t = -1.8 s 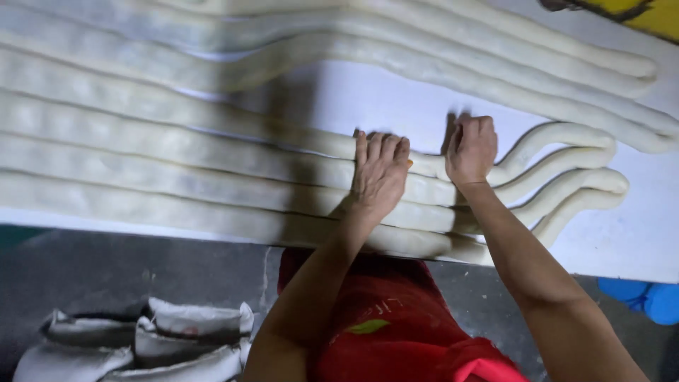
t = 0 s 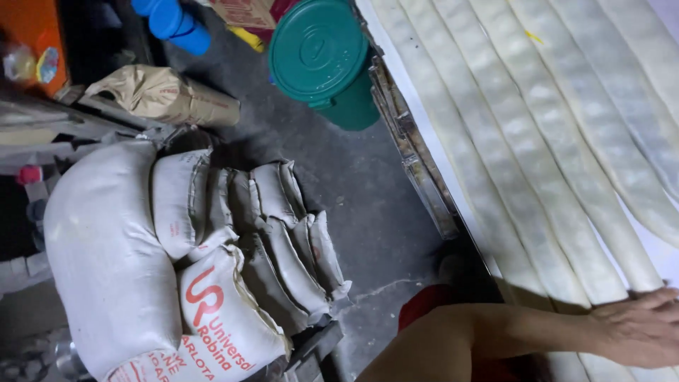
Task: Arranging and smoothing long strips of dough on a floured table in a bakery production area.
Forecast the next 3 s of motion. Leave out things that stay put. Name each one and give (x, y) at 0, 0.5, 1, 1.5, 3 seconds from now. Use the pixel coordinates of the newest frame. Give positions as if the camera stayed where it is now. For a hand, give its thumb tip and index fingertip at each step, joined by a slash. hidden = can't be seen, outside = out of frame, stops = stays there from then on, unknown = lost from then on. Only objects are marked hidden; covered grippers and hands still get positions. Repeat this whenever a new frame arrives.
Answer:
long dough strip: (634, 271) (625, 246) (611, 237) (609, 232) (609, 190)
left hand: (675, 348)/(662, 353) outside (672, 334)/(678, 322) (664, 318)/(678, 296) (649, 254)/(664, 238)

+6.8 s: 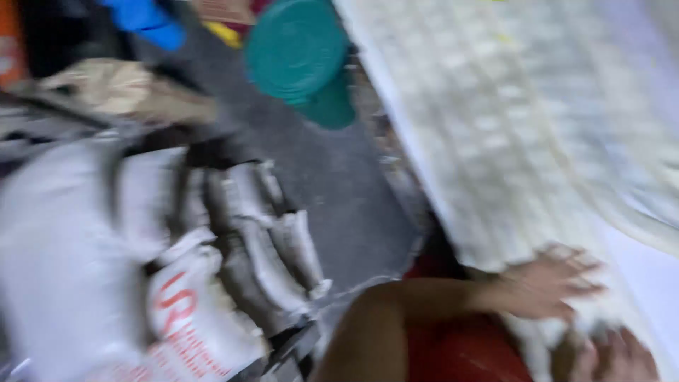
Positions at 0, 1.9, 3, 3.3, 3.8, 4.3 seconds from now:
long dough strip: (568, 233) (617, 311) stops
long dough strip: (626, 221) (632, 224) (610, 202) (637, 244) (670, 274) (638, 235)
left hand: (574, 318)/(603, 291) (652, 279)/outside (628, 247)/(651, 242) (648, 292)/(677, 285) (663, 297)/(678, 289) (664, 303)/outside
right hand: (592, 340)/(611, 329) (658, 269)/outside (625, 278)/(652, 261) (640, 308)/(664, 293) outside (669, 349)/outside

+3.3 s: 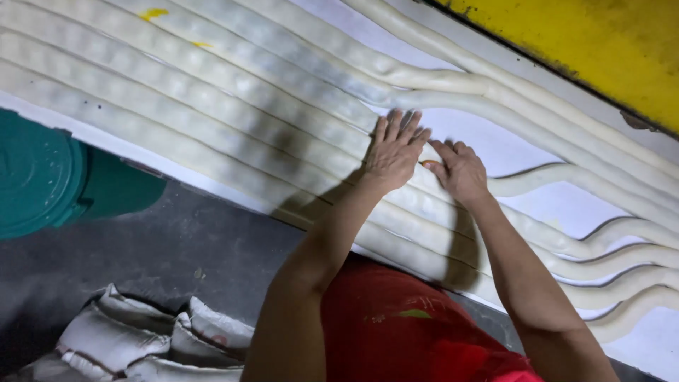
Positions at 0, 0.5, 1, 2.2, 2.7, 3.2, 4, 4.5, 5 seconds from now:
long dough strip: (382, 131) (404, 133) (378, 125) (413, 159) (434, 159) (459, 158) (433, 154) (466, 175) (475, 177)
left hand: (419, 151)/(428, 134) (428, 147)/(431, 135) (432, 151)/(443, 134) (461, 171)/(464, 163) unknown
right hand: (427, 163)/(430, 143) (473, 178)/(481, 155) (456, 174)/(460, 154) (474, 191)/(474, 175) unknown

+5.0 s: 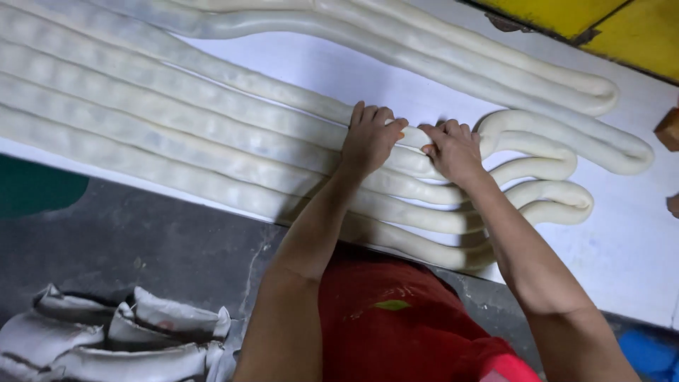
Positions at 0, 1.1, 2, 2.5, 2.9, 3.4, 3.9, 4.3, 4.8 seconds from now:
long dough strip: (281, 95) (154, 37) (140, 22) (108, 5) (155, 0) (170, 28) outside outside outside
left hand: (402, 132)/(403, 119) (322, 106)/(313, 79) (315, 104)/(309, 85) (288, 87)/(283, 73) (270, 87)/(265, 66) (249, 81)/(241, 57) (220, 72)/(217, 50) (192, 57)/(187, 41) outside
right hand: (424, 147)/(422, 126) (387, 82)/(392, 60) (365, 58)/(365, 48) (329, 63)/(325, 59) (294, 54)/(295, 44) (336, 69)/(333, 59) (271, 58)/(268, 47) (250, 48)/(243, 28) (242, 24)/(245, 19)

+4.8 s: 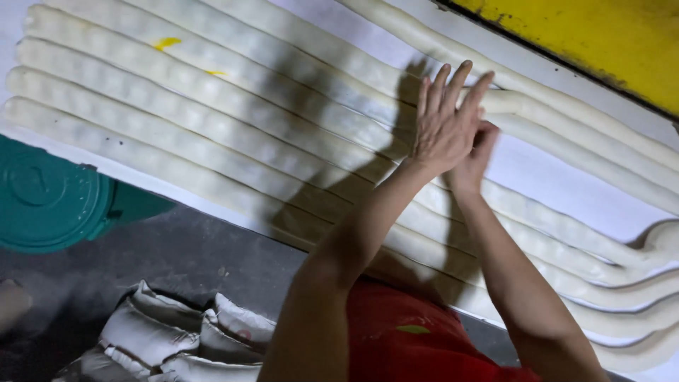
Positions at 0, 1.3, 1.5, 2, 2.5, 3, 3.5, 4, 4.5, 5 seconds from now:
long dough strip: (398, 117) (398, 117) (449, 122) (421, 125) (425, 130) (431, 136) (434, 128) (441, 130) (420, 133) (435, 132)
left hand: (474, 117)/(481, 80) (464, 109)/(457, 57) (480, 112)/(474, 87) (409, 69)/(401, 37) (421, 130)/(425, 115) (438, 135)/(433, 125) (458, 148)/(465, 139) (482, 162)/(486, 150) (480, 166)/(483, 147) (516, 181)/(520, 162)
right hand: (466, 134)/(472, 132) (491, 135)/(505, 125) (472, 135)/(479, 130) (442, 147)/(449, 116) (424, 146)/(429, 119) (460, 166)/(466, 140) (488, 176)/(498, 139) (536, 200)/(547, 175) (515, 190)/(521, 166) (562, 213)/(574, 175)

